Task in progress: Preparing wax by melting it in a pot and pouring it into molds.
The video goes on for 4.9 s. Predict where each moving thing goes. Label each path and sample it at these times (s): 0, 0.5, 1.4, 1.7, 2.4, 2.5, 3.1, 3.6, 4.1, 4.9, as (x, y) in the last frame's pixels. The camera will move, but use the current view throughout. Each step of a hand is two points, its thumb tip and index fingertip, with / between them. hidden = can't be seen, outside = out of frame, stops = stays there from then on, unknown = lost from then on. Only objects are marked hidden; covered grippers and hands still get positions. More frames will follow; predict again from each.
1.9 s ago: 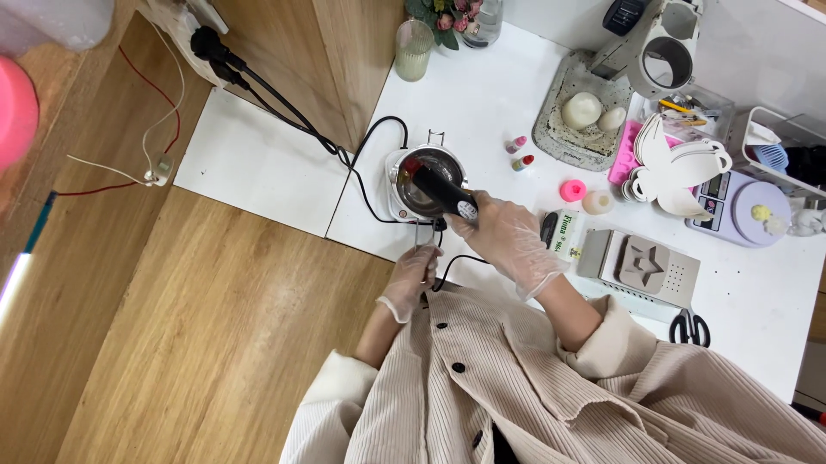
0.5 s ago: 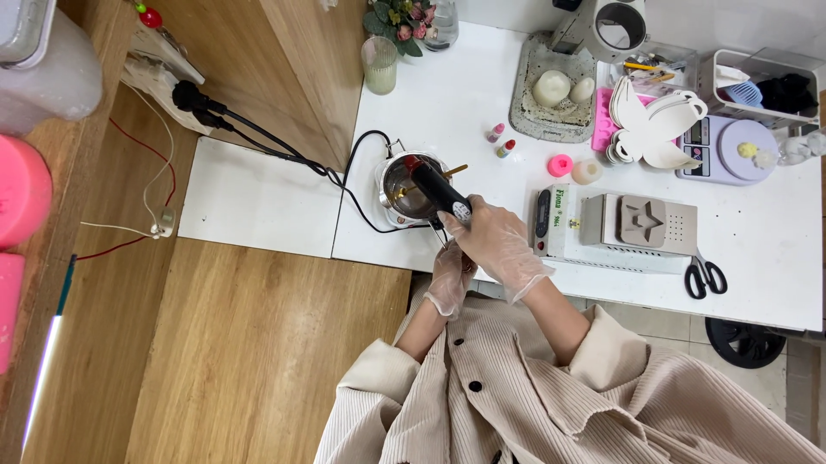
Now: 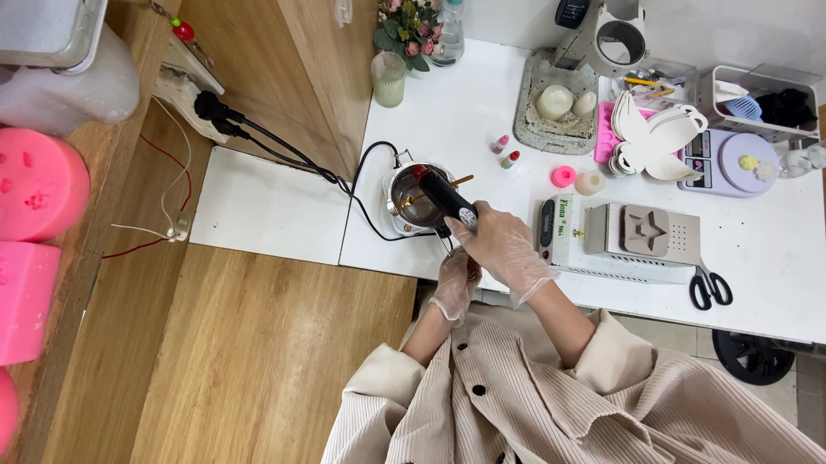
left hand: (468, 246)/(472, 249) (464, 246)/(468, 254) (465, 249)/(469, 253) (467, 247)/(469, 253) (466, 248)/(468, 251) (467, 248)/(469, 251) (470, 250)/(474, 252) (479, 252)/(490, 260) stops
right hand: (449, 221)/(480, 226) (449, 223)/(480, 227) (447, 223)/(478, 223) (444, 226)/(476, 226) (443, 228)/(474, 225) (444, 227)/(474, 226) (453, 224)/(486, 228) (462, 223)/(496, 231) (463, 223)/(496, 228) (464, 220)/(497, 221)

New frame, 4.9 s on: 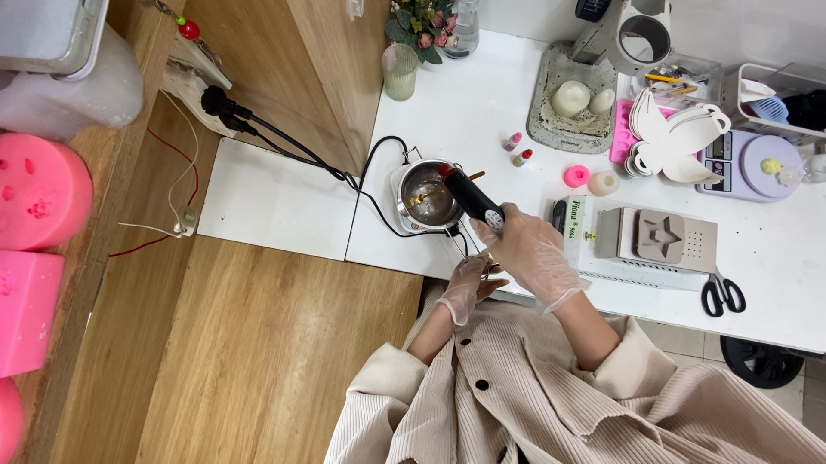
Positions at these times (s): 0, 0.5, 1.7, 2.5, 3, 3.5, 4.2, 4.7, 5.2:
black heat gun with red nozzle: (475, 201) (504, 196) (514, 197) (494, 175) (494, 173) (505, 171) (452, 241) (293, 340) (288, 328)
steel melting pot with wire handle: (431, 195) (435, 191) (439, 187) (444, 188) (444, 186) (444, 180) (439, 190) stops
gold stirring spoon: (440, 189) (440, 189) (461, 191) (465, 178) (459, 192) (453, 197) (442, 213) stops
left hand: (484, 252)/(493, 261) (480, 253)/(490, 266) (369, 241)/(380, 238) (344, 206)/(356, 208) (344, 204)/(356, 208) (348, 199)/(357, 201) (458, 277)/(425, 246) (314, 333)/(311, 338) (313, 327)/(288, 343)
right hand: (473, 221)/(506, 222) (507, 212)/(533, 221) (529, 223)/(548, 204) (518, 197)/(511, 171) (515, 196)/(506, 168) (532, 204)/(525, 177) (518, 310)/(457, 259) (459, 250)/(447, 220) (455, 238)/(446, 230)

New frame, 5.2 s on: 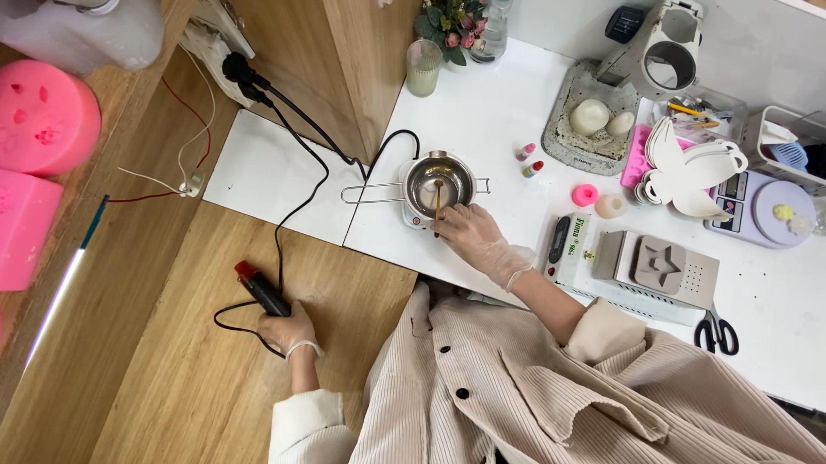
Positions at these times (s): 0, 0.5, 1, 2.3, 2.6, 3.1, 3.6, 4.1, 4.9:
black heat gun with red nozzle: (271, 300) (274, 320) stops
gold stirring spoon: (438, 206) (438, 190) (445, 181) (442, 177) (441, 173) (425, 178) (432, 182) (456, 193) (456, 184)
left hand: (297, 303)/(269, 315) (383, 246)/(361, 214) (380, 237)/(380, 195) (393, 247)/(388, 211) (392, 253)/(366, 203) (415, 456)/(331, 334) unknown
right hand: (444, 237)/(437, 228) (448, 197)/(445, 186) (460, 174)/(454, 173) (455, 159)/(451, 165) (453, 159)/(450, 160) (434, 184)/(434, 174) (436, 184)/(438, 179) (463, 170)/(460, 171) (468, 171)/(463, 178)

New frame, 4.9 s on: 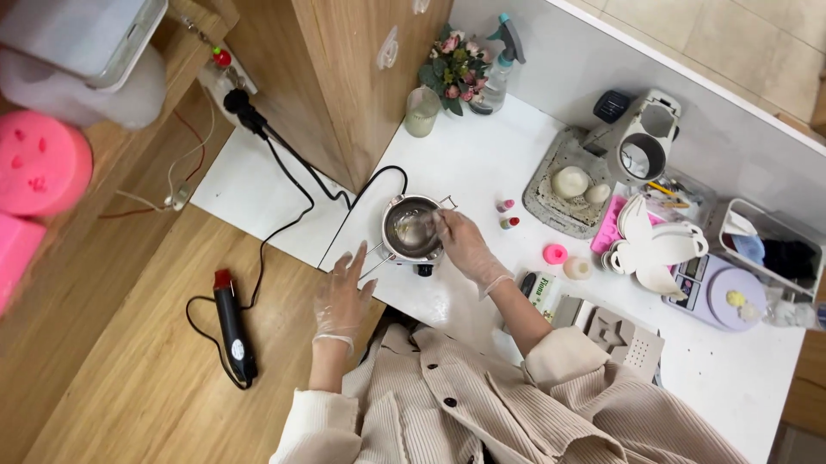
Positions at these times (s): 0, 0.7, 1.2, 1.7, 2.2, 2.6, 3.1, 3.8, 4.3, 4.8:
right hand: (438, 216)/(434, 221) (442, 203)/(438, 209) (434, 202)/(433, 211) (431, 198)/(430, 210) (438, 200)/(440, 213) (437, 204)/(439, 216) (439, 200)/(440, 213) (425, 211)/(429, 222) stops

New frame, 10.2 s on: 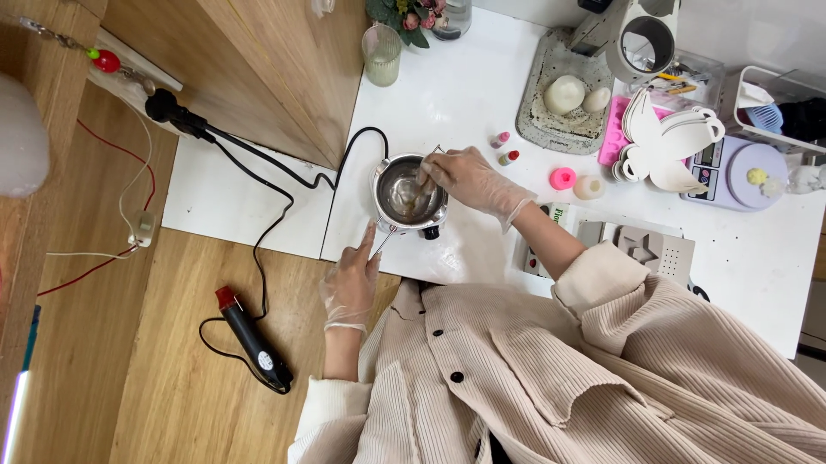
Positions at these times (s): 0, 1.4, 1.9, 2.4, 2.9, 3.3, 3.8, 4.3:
gold stirring spoon: (419, 188) (429, 188) (433, 179) stops
gray star mold: (639, 247) (639, 247) (639, 247) (650, 247) (656, 252) (679, 258) stops
small round pink mold: (561, 179) (561, 179) (561, 179) (561, 179) (561, 179) (561, 179) (561, 179) (600, 164)
left hand: (379, 259)/(372, 222) (378, 252)/(358, 211) (411, 229)/(387, 197) (635, 242)/(614, 215) (655, 255)/(631, 231) (658, 251)/(633, 231) (649, 240)/(625, 224) (648, 241)/(625, 225)
right hand: (431, 158)/(428, 172) (460, 167)/(472, 155) (667, 159)/(664, 155) (690, 276)/(713, 207) (688, 273)/(706, 205) (714, 279)/(725, 210) (624, 185)/(619, 149) (609, 178)/(605, 149)

